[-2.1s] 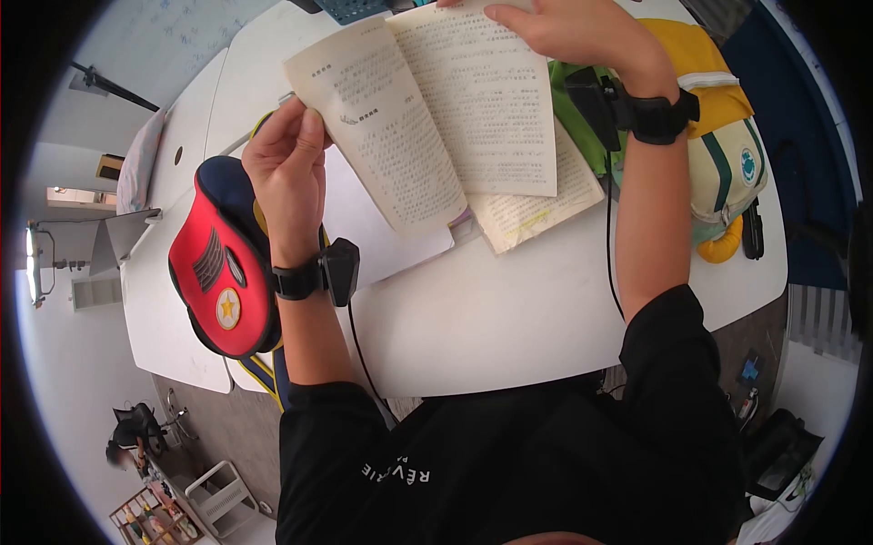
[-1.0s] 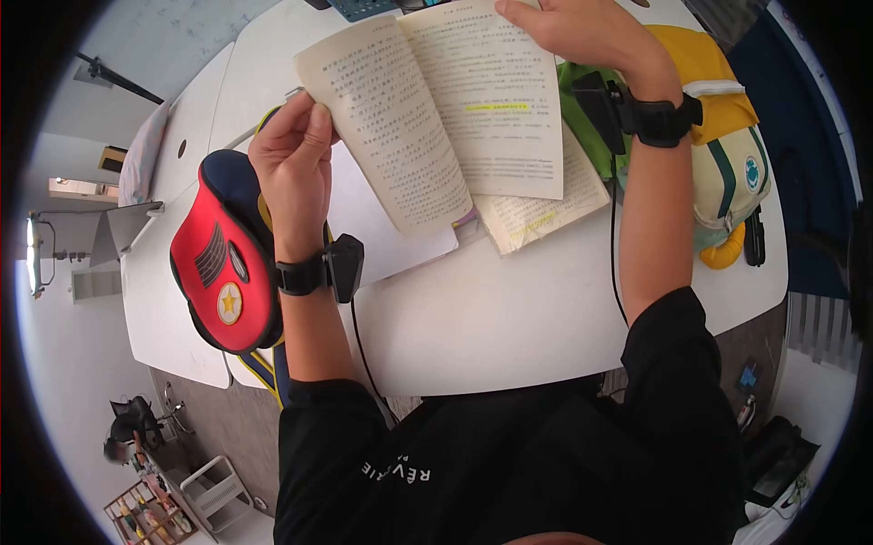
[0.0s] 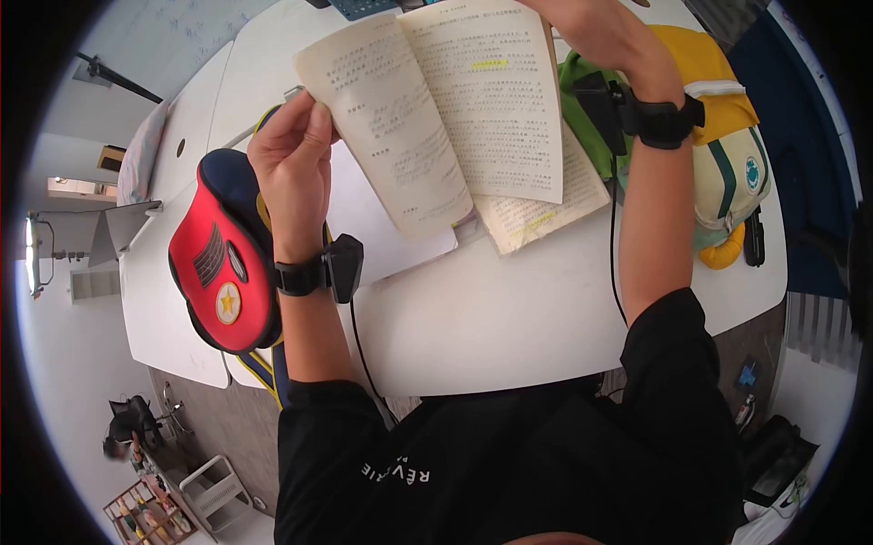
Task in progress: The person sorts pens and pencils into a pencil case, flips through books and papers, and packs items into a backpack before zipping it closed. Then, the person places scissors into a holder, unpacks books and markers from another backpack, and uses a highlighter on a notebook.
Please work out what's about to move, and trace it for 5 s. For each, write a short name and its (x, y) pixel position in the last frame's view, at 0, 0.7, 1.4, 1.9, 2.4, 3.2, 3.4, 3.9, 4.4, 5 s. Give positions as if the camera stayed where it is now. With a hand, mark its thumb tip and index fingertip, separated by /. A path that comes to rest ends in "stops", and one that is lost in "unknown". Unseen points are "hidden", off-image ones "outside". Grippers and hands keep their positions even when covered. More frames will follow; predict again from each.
right hand: outside/(504, 26) outside (519, 5)/outside (514, 9)/outside (515, 13)/(477, 2) outside/(488, 9) outside/(485, 13) outside/(498, 27) outside/(511, 18) outside/(512, 31)

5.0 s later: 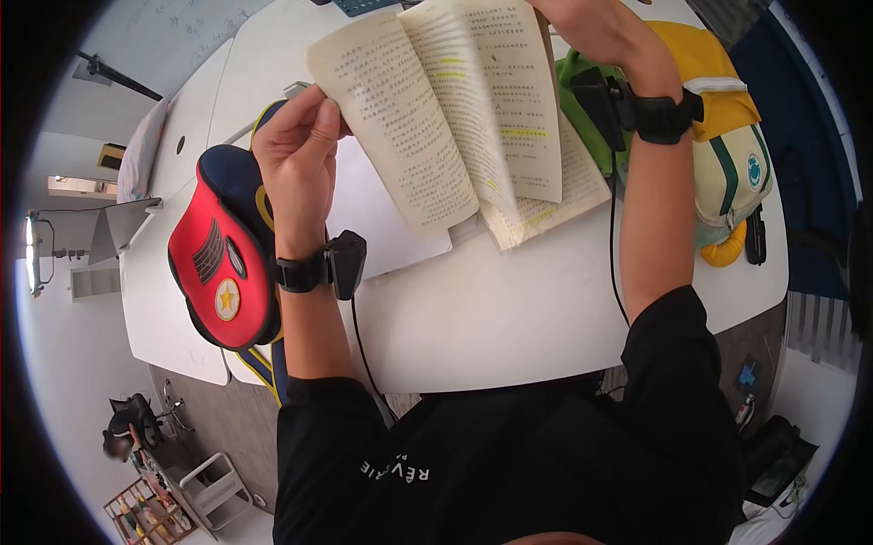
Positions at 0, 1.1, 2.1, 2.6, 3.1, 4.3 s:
paperback book with highlighted text: (442, 114) (440, 116) (479, 105) (506, 100) (505, 156) (515, 236)
creased white sheets with dense print: (379, 221) (379, 221) (379, 221) (379, 221) (372, 193) (428, 264)
left hand: (328, 107)/(338, 78) (328, 105)/(340, 78) (391, 118)/(418, 99) (353, 120)/(364, 97) (418, 266)/(423, 197) (404, 232)/(411, 195)
right hand: outside/(512, 24) outside/(514, 26) outside/(527, 17) (531, 8)/outside (488, 64)/(461, 50) (531, 189)/(482, 146)

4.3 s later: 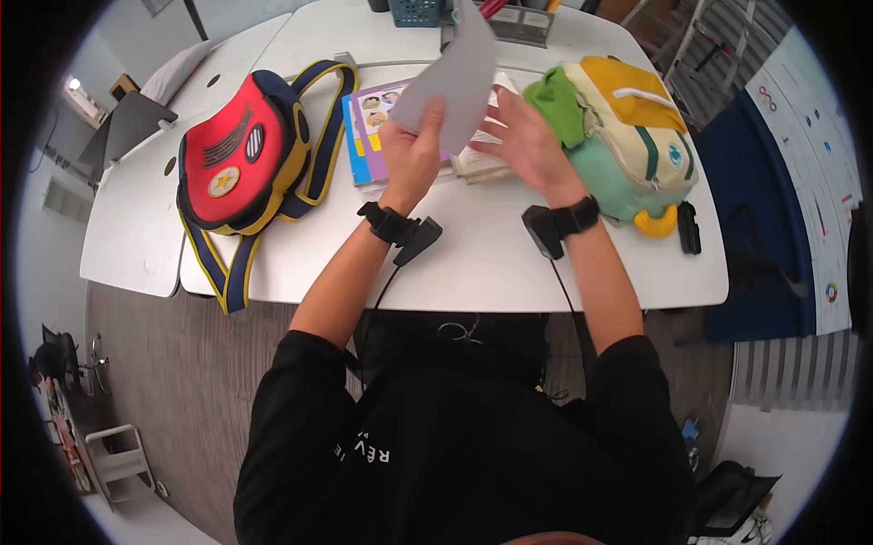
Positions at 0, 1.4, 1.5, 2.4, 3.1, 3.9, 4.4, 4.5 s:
left hand: (427, 100)/(433, 93) (372, 96)/(378, 100) (374, 97)/(380, 99) stops
right hand: (504, 94)/(478, 91) (521, 125)/(511, 103) (524, 122)/(513, 102) (527, 110)/(519, 107) (536, 108)/(526, 105) stops

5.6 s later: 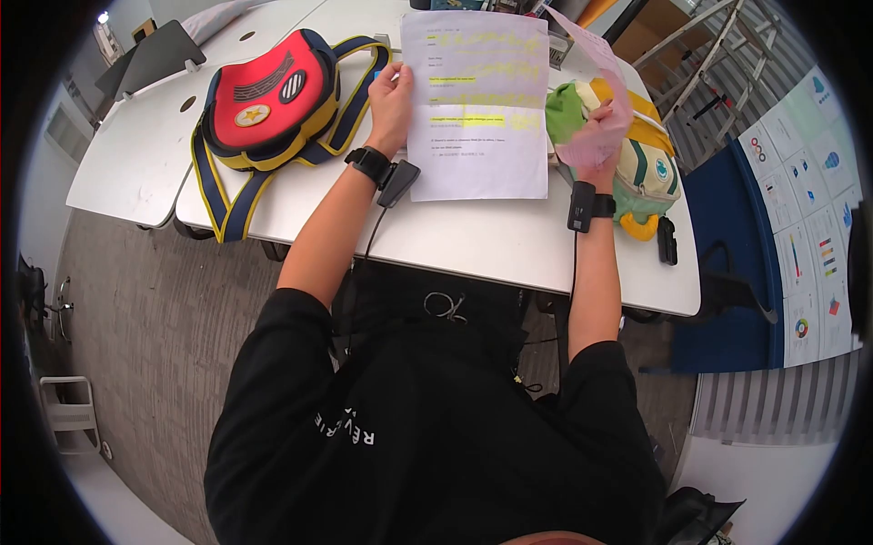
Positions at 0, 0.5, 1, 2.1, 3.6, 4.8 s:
pink printed form: (603, 93) (619, 117) (611, 111) (595, 102) (497, 109) (642, 81)
white sheet with yellow highlights: (477, 108) (478, 108) (478, 107) (479, 109) (475, 200) (606, 141)
left hand: (409, 66)/(419, 68) (409, 66)/(419, 68) (409, 66)/(419, 68) (411, 66)/(420, 69) (427, 73)/(436, 73) (409, 66)/(421, 65)
right hand: (616, 123)/(604, 101) (632, 129)/(607, 96) (618, 121)/(609, 98) (609, 124)/(599, 115) (549, 109)/(542, 102) (620, 122)/(601, 97)

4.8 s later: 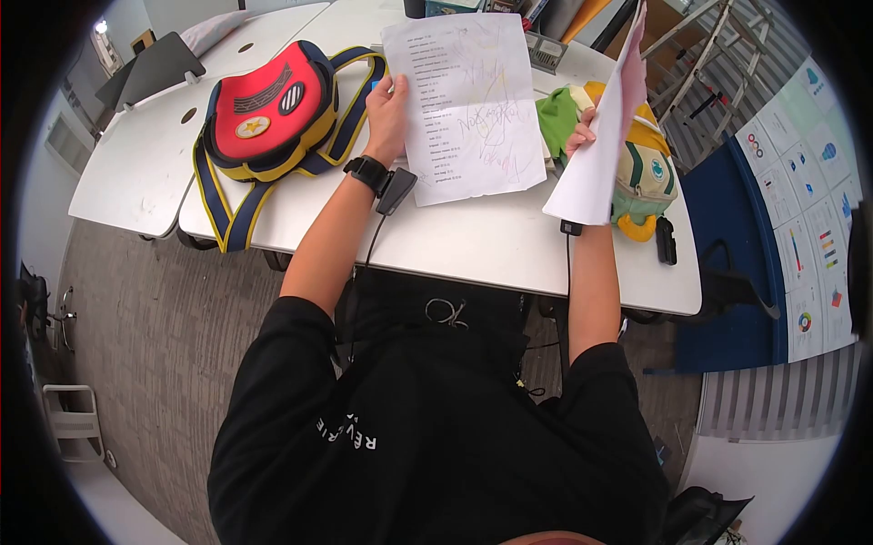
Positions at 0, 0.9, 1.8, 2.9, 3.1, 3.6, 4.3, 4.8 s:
pink printed form: (634, 82) (642, 95) (637, 99) (638, 100) (638, 100) (609, 96) (603, 88) (601, 90)
white sheet with yellow highlights: (600, 143) (606, 143) (602, 144) (602, 144) (603, 144) (579, 154) (572, 160) (570, 161)
right hand: (613, 123)/(594, 100) (620, 128)/(592, 97) (621, 123)/(592, 95) (620, 125)/(591, 96) (620, 124)/(591, 95) (597, 119)/(578, 104) (596, 111)/(580, 103) (594, 110)/(580, 102)

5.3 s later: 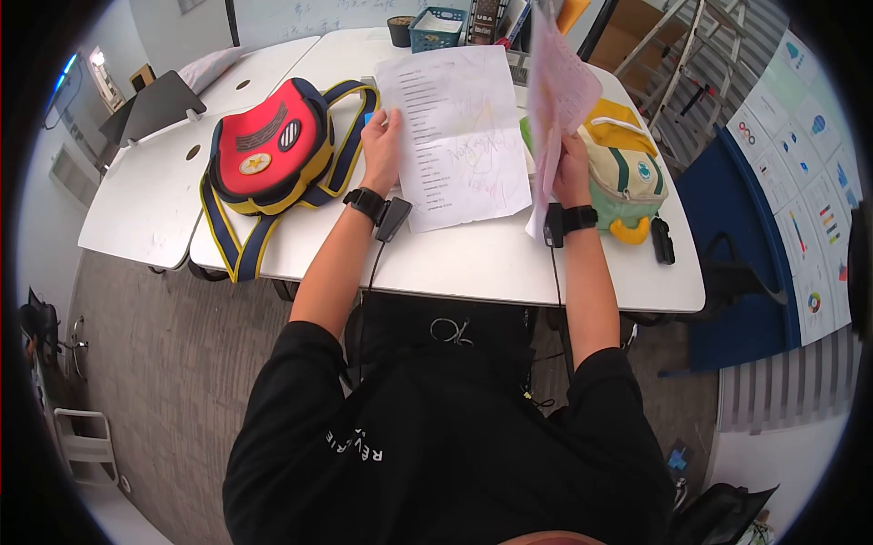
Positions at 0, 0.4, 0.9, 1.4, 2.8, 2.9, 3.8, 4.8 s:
pink printed form: (562, 102) (490, 130) (490, 132) (490, 136) (620, 98) (618, 100) (593, 97) (484, 136)
white sheet with yellow highlights: (539, 157) (469, 220) (468, 226) (467, 228) (589, 156) (589, 155) (565, 168) (472, 228)
white sheet with list and scribbles: (456, 136) (407, 119) (410, 128) (415, 138) (579, 177) (579, 176) (556, 198) hidden
creased white sheets with dense print: hidden hidden hidden hidden (456, 143) (457, 143) hidden (413, 159)
left hand: (396, 110)/(405, 109) (404, 113)/(387, 91) (413, 117)/(422, 115) (417, 118)/(416, 120) (397, 110)/(398, 112) (398, 110)/(398, 111) unknown
right hand: (563, 122)/(550, 114) (540, 124)/(532, 120) (537, 125)/(530, 120) (536, 126)/(527, 122) (601, 130)/(585, 112) (600, 130)/(584, 114) (583, 124)/(571, 113) (528, 128)/(525, 126)

